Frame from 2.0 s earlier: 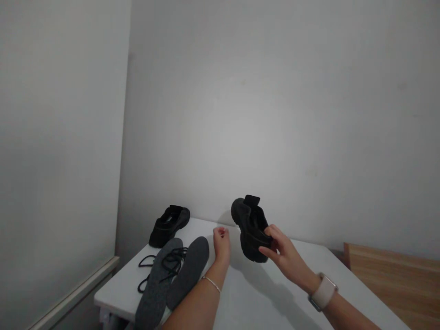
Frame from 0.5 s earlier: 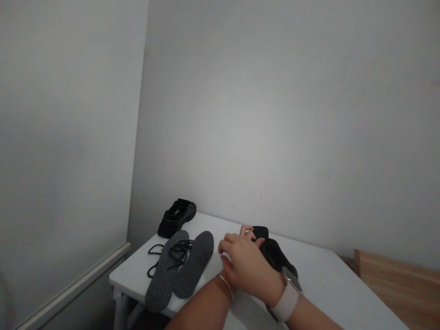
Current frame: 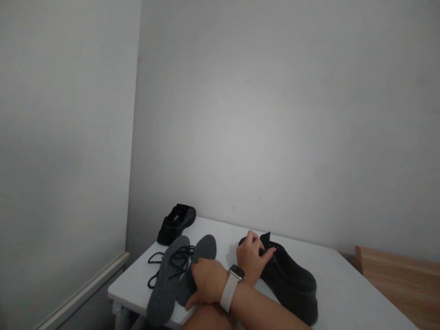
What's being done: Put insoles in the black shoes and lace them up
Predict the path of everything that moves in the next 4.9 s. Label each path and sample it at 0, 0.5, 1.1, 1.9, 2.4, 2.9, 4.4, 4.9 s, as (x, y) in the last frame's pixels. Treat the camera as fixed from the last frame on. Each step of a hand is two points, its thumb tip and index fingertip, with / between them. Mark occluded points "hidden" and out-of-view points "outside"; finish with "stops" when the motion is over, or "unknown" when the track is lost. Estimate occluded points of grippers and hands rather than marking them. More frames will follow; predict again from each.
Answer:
gray insole: (198, 259) (225, 229) (248, 231) (276, 236) (353, 268) (314, 284) hidden hidden
left hand: (275, 250)/(265, 252) (265, 236)/(264, 227) (262, 231)/(261, 225) (265, 213)/(270, 212) (276, 251)/(276, 243) (266, 258)/(265, 234) stops
right hand: (189, 307)/(194, 282) (248, 231)/(242, 227) (279, 250)/(275, 241) (290, 258)/(284, 238) (328, 256)/(322, 257) (295, 269)/(290, 268) (287, 278)/(280, 272) (290, 281)/(288, 286)

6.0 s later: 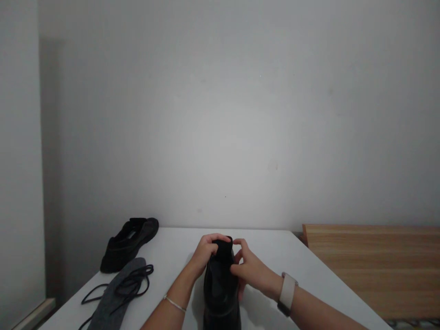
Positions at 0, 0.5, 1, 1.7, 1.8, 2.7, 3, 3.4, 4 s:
black shoe: (221, 284) (229, 295) (226, 285) (223, 273) (223, 274) (225, 287) stops
black shoelace: (134, 283) (134, 283) (134, 283) (143, 260) (169, 243) (210, 229) (210, 236) (227, 223) (248, 260)
left hand: (216, 254)/(229, 241) (222, 237)/(227, 253) unknown
right hand: (233, 269)/(232, 247) (239, 262)/(232, 252) (157, 263)/(150, 255) (145, 263)/(147, 261) (169, 229)/(172, 231) (211, 218)/(213, 224) (241, 203)/(240, 206) (282, 196)/(282, 198) (299, 206)/(302, 209)

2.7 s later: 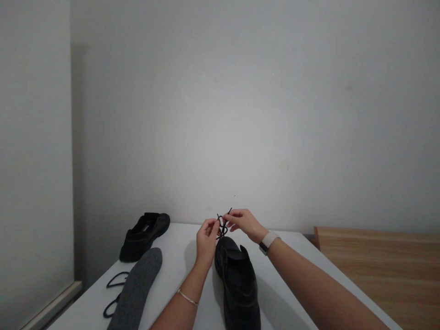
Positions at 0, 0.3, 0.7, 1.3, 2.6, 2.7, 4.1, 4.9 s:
black shoelace: (223, 226) (222, 233) (238, 221) (260, 259) (236, 251) (236, 251) (235, 248) (234, 246)
left hand: (219, 222)/(219, 223) (205, 218)/(206, 221) (199, 217)/(198, 220) (188, 220)/(186, 218) (222, 255)/(222, 250) (222, 257)/(221, 251) (222, 251)/(223, 251) (222, 249)/(222, 252)
right hand: (224, 216)/(226, 221) (253, 203)/(252, 205) (295, 197)/(296, 199) (314, 208)/(316, 211) (248, 250)/(249, 253) (247, 251)/(249, 254) (246, 250)/(247, 253) (246, 251)/(246, 254)

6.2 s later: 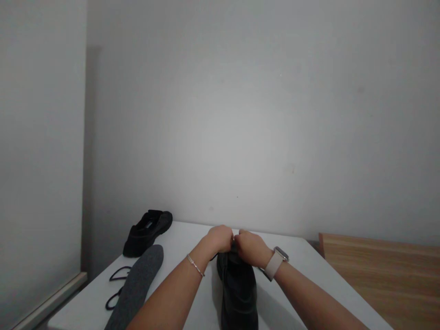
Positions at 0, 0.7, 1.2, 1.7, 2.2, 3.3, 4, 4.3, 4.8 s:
black shoelace: (232, 252) (249, 257) (252, 264) (245, 223) (245, 208) (241, 198) (245, 213) (245, 210) (244, 206)
left hand: (229, 246)/(231, 248) (232, 224)/(234, 220) (237, 241)/(235, 239) (236, 223)/(235, 218) (233, 226)/(242, 247) (247, 250)/(241, 234) (251, 182)/(251, 178) (250, 177)/(250, 176) (240, 175)/(243, 172)
right hand: (240, 246)/(237, 247) (236, 230)/(236, 231) (238, 227)/(236, 227) (250, 191)/(250, 191) (254, 160)/(255, 159) (245, 150)/(245, 149) (249, 157)/(251, 156) (250, 158)/(252, 157) (259, 157)/(262, 158)

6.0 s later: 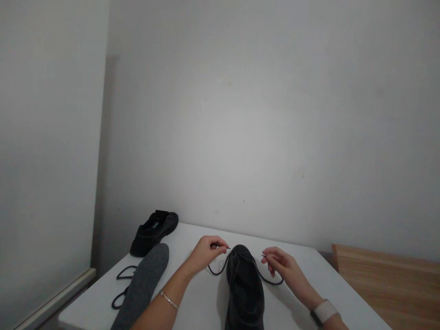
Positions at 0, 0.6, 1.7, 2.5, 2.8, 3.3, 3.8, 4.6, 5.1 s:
left hand: (226, 249)/(229, 250) (229, 260)/(232, 261) (233, 258)/(233, 262) (233, 259)/(233, 263) (235, 256)/(234, 265) (234, 260)/(234, 262) (243, 262)/(242, 260) (231, 266)/(241, 262) (227, 264)/(237, 262)
right hand: (270, 256)/(265, 255) (260, 266)/(261, 270) (262, 268)/(260, 269) (261, 267)/(259, 271) (261, 266)/(259, 270) (262, 269)/(258, 269) (252, 275)/(250, 263) (245, 285)/(243, 265) (248, 266)/(244, 269)

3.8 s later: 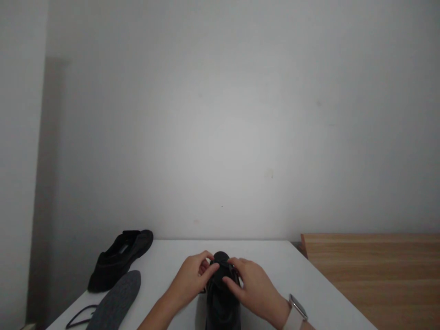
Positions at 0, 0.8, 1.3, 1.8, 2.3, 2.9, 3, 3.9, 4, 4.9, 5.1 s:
black shoelace: (221, 270) (215, 268) (215, 271) (220, 268) (219, 258) (226, 262) (228, 264) (222, 269) (222, 265) (227, 271) (228, 270)
left hand: (218, 268)/(218, 266) (207, 276)/(217, 268) (203, 275)/(214, 270) (210, 270)/(214, 270) (215, 258)/(217, 261) (200, 206)/(200, 209) (204, 217)/(203, 221) (217, 264)/(208, 273) (216, 266)/(208, 277) (211, 271)/(206, 279) (216, 268)/(213, 278)
right hand: (227, 280)/(226, 267) (222, 292)/(219, 271) (223, 271)/(220, 276) (228, 276)/(228, 274) (227, 258)/(223, 260) (254, 198)/(256, 200) (250, 208)/(253, 209) (227, 270)/(233, 267) (229, 268)/(235, 271) (235, 264)/(244, 270) (233, 263)/(240, 272)

